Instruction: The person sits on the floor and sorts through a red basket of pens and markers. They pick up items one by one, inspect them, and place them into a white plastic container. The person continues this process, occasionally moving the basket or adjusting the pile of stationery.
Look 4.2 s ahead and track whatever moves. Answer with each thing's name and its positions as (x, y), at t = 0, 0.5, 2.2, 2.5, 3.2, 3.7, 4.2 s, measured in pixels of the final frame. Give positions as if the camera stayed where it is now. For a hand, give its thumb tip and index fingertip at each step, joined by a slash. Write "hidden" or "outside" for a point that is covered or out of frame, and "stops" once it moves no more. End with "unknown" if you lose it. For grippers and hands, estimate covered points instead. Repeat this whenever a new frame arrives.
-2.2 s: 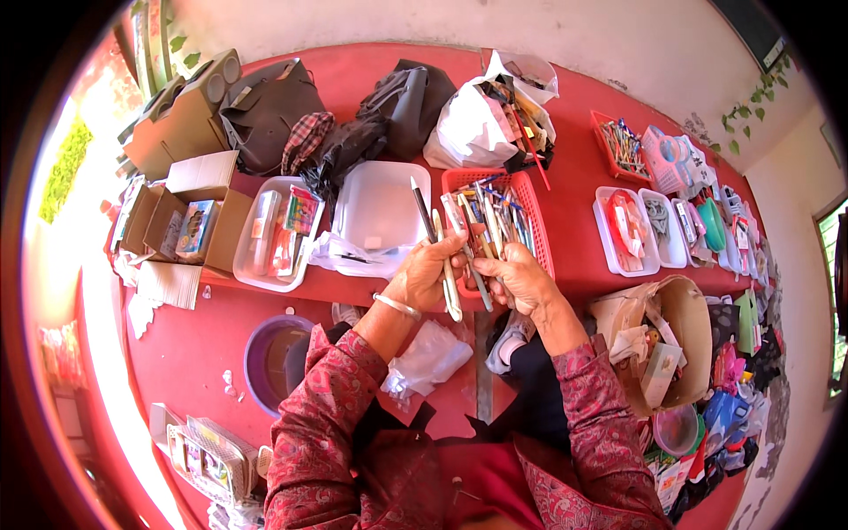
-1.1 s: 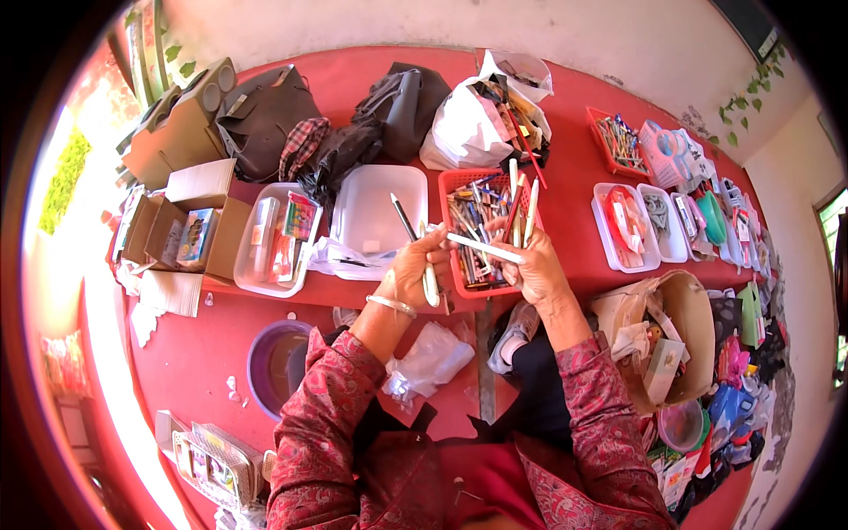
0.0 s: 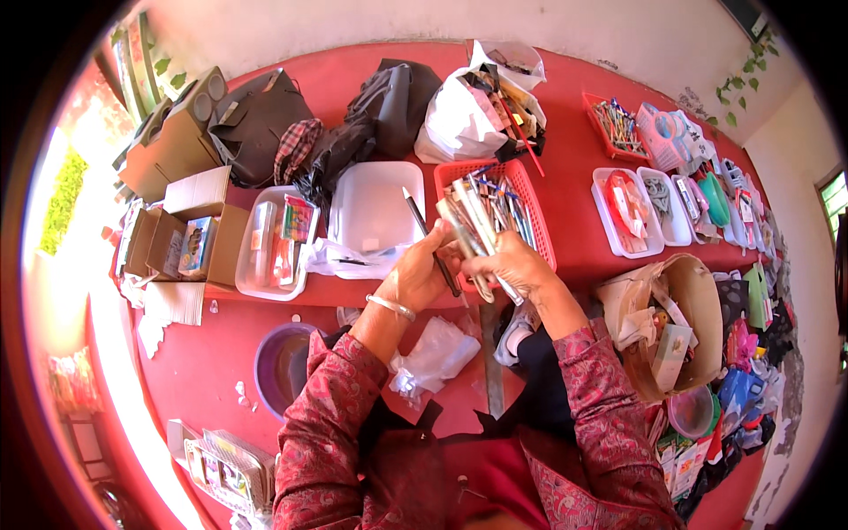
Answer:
bunch of white, cream and black pens: (474, 236) (466, 245) (433, 247) (424, 245) (438, 242) (435, 235) (419, 229)
left hand: (440, 218)/(466, 228) (455, 231)/(486, 243) (455, 237)/(473, 243) (437, 232)/(455, 245) (379, 199)/(413, 198) (443, 230)/(460, 233) (421, 213)/(439, 216)
right hand: (467, 268)/(464, 258) (450, 268)/(454, 260) (437, 272)/(430, 270) (432, 262)/(426, 271) (447, 267)/(451, 276) (458, 260)/(463, 246) (482, 221)/(471, 222)

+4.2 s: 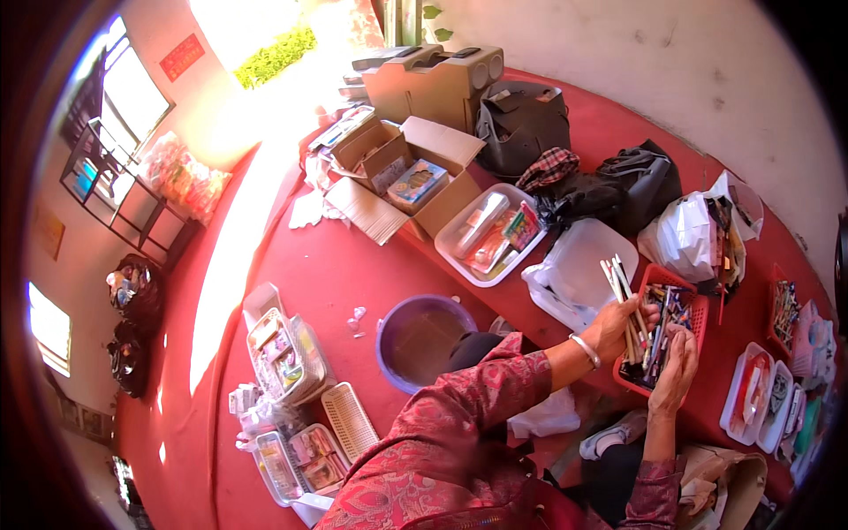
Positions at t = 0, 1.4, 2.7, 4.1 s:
bunch of white, cream and black pens: (625, 307) (670, 337) (584, 262) (569, 287)
clear plastic pen bag: (556, 298) (556, 298) (566, 294) (560, 272)
left hand: (634, 296)/(646, 307) (597, 284)/(598, 291) (549, 248)/(556, 259) (540, 233)/(545, 244)
right hand: (678, 333)/(667, 328) (683, 307)/(676, 327) (576, 242)/(574, 256) (599, 299)/(599, 303)

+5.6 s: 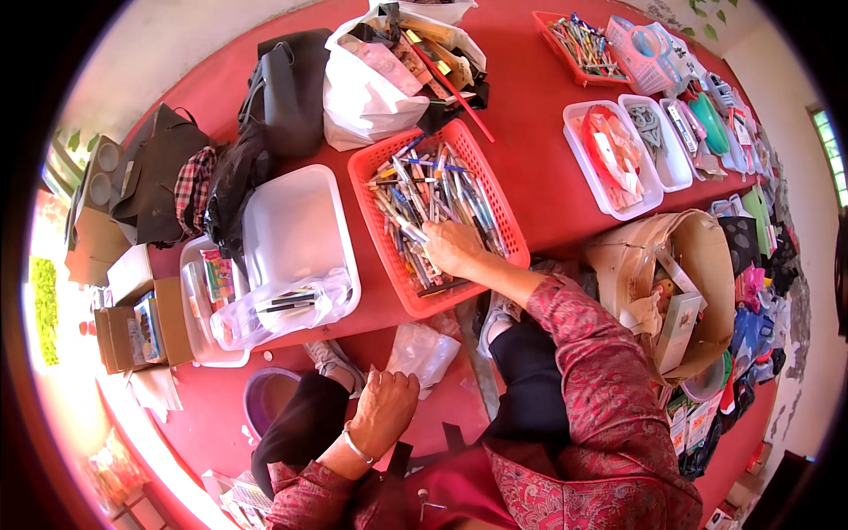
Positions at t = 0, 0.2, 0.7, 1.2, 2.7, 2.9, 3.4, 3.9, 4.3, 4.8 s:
bunch of blue and white pens: (417, 235) (482, 188) (479, 217) (452, 222) (465, 232) (462, 235) (444, 233) (443, 223) (476, 218) (486, 145)
left hand: (404, 396)/(405, 389) (405, 398)/(405, 385) (409, 402)/(409, 392) (410, 404)/(409, 398) (412, 406)/(411, 394) (412, 407)/(412, 391) (413, 409)/(412, 395) (413, 411)/(413, 394) (417, 405)/(416, 392) (426, 397)/(421, 390)
right hand: (430, 243)/(434, 236) (478, 204)/(484, 206) (467, 229)/(486, 216) (450, 238)/(461, 226) (464, 238)/(477, 222) (465, 242)/(474, 234) (445, 246)/(455, 241) (446, 243)/(456, 239) (463, 222)/(456, 214) (465, 151)/(468, 147)

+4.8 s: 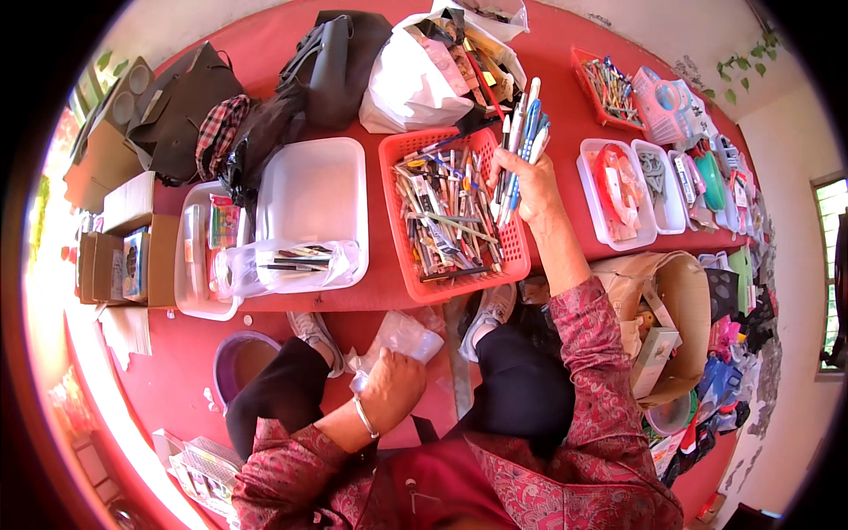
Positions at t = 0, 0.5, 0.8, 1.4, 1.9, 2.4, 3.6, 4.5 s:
bunch of blue and white pens: (518, 152) (493, 184) (498, 192) (436, 228) (423, 239) (424, 248) (429, 310) (435, 295)
left hand: (413, 379)/(410, 372) (410, 256)/(439, 260) (390, 247)/(447, 247) (370, 236)/(405, 203) (381, 238)/(412, 213) (413, 274)/(421, 232) (454, 339)/(462, 332) (463, 325)/(457, 320)
right hand: (500, 153)/(501, 151) (469, 181)/(473, 157) (457, 198)/(468, 176) (379, 259)/(405, 203) (372, 259)/(392, 216) (396, 247)/(400, 240) (401, 261)/(409, 260) (432, 252)/(455, 228)

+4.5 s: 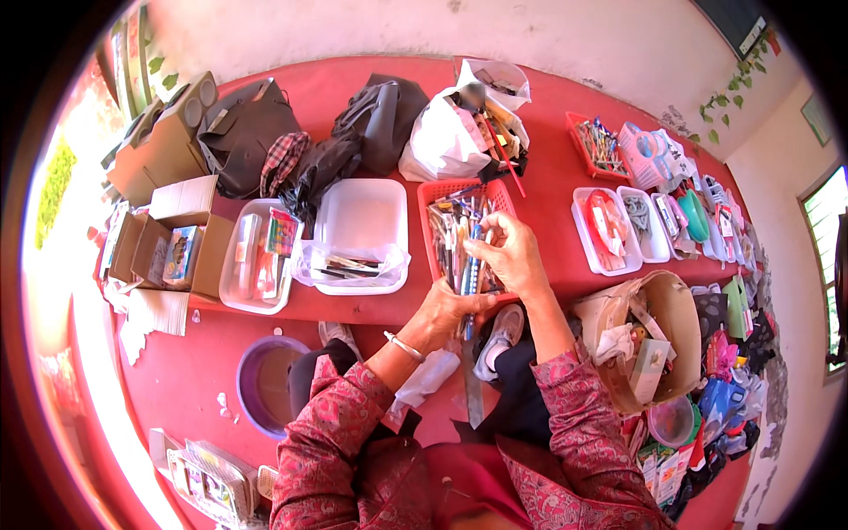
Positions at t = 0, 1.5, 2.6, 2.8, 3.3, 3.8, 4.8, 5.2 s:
bunch of blue and white pens: (469, 274) (462, 278) (469, 283) (469, 283) (470, 289) (457, 288) (448, 281) (421, 259)
long white pen: hidden hidden hidden hidden hidden (471, 274) (520, 253) (468, 205)
left hand: (489, 295)/(484, 294) (483, 295)/(488, 285) (499, 311)/(495, 302) (500, 314)/(494, 305) (493, 318)/(495, 307) (478, 321)/(478, 314) (465, 315)/(491, 297) (443, 273)/(460, 245)
right hand: (468, 244)/(483, 231) (482, 225)/(463, 238) (451, 271)/(451, 239) (447, 270)/(452, 239) (451, 281)/(451, 261) (491, 224)/(463, 233) (561, 194)/(558, 207) (517, 230)/(522, 230)

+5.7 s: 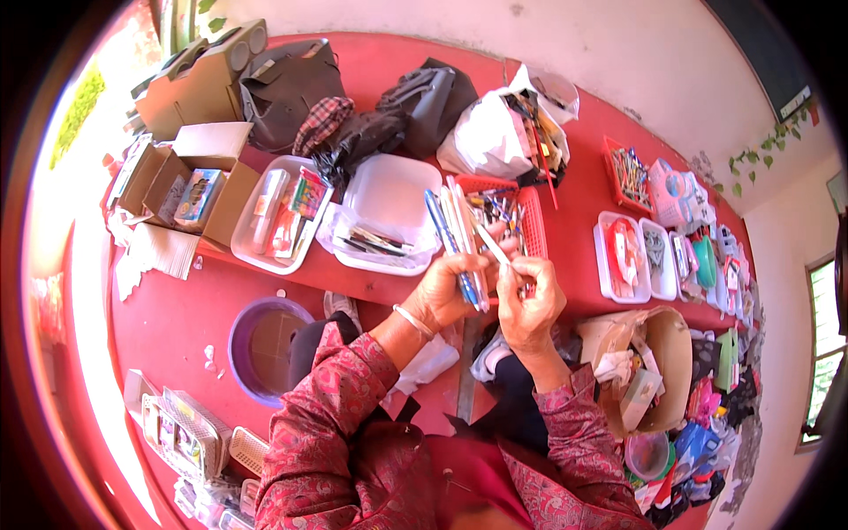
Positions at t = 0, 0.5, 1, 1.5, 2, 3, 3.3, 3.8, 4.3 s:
bunch of blue and white pens: (458, 245) (473, 245) (494, 259) (491, 257) (503, 273) (499, 279) (483, 307) (523, 268) (469, 264)
long white pen: (496, 249) (579, 213) (561, 236) (579, 260) (520, 298) (512, 280) hidden hidden hidden
left hand: (483, 263)/(504, 227) (496, 285)/(510, 248) (499, 277)/(505, 262) (496, 280)/(503, 266) (519, 312)/(526, 293) (510, 307)/(515, 307) (502, 312)/(506, 314) (470, 245)/(489, 267) (488, 263)/(498, 257)
right hand: (508, 267)/(520, 265) (622, 235)/(616, 236) (587, 237)/(576, 243) (595, 238)/(585, 247) (540, 250)/(544, 251) (521, 242)/(517, 218) (503, 291)/(483, 254) (502, 300)/(504, 289) (486, 280)/(468, 285)

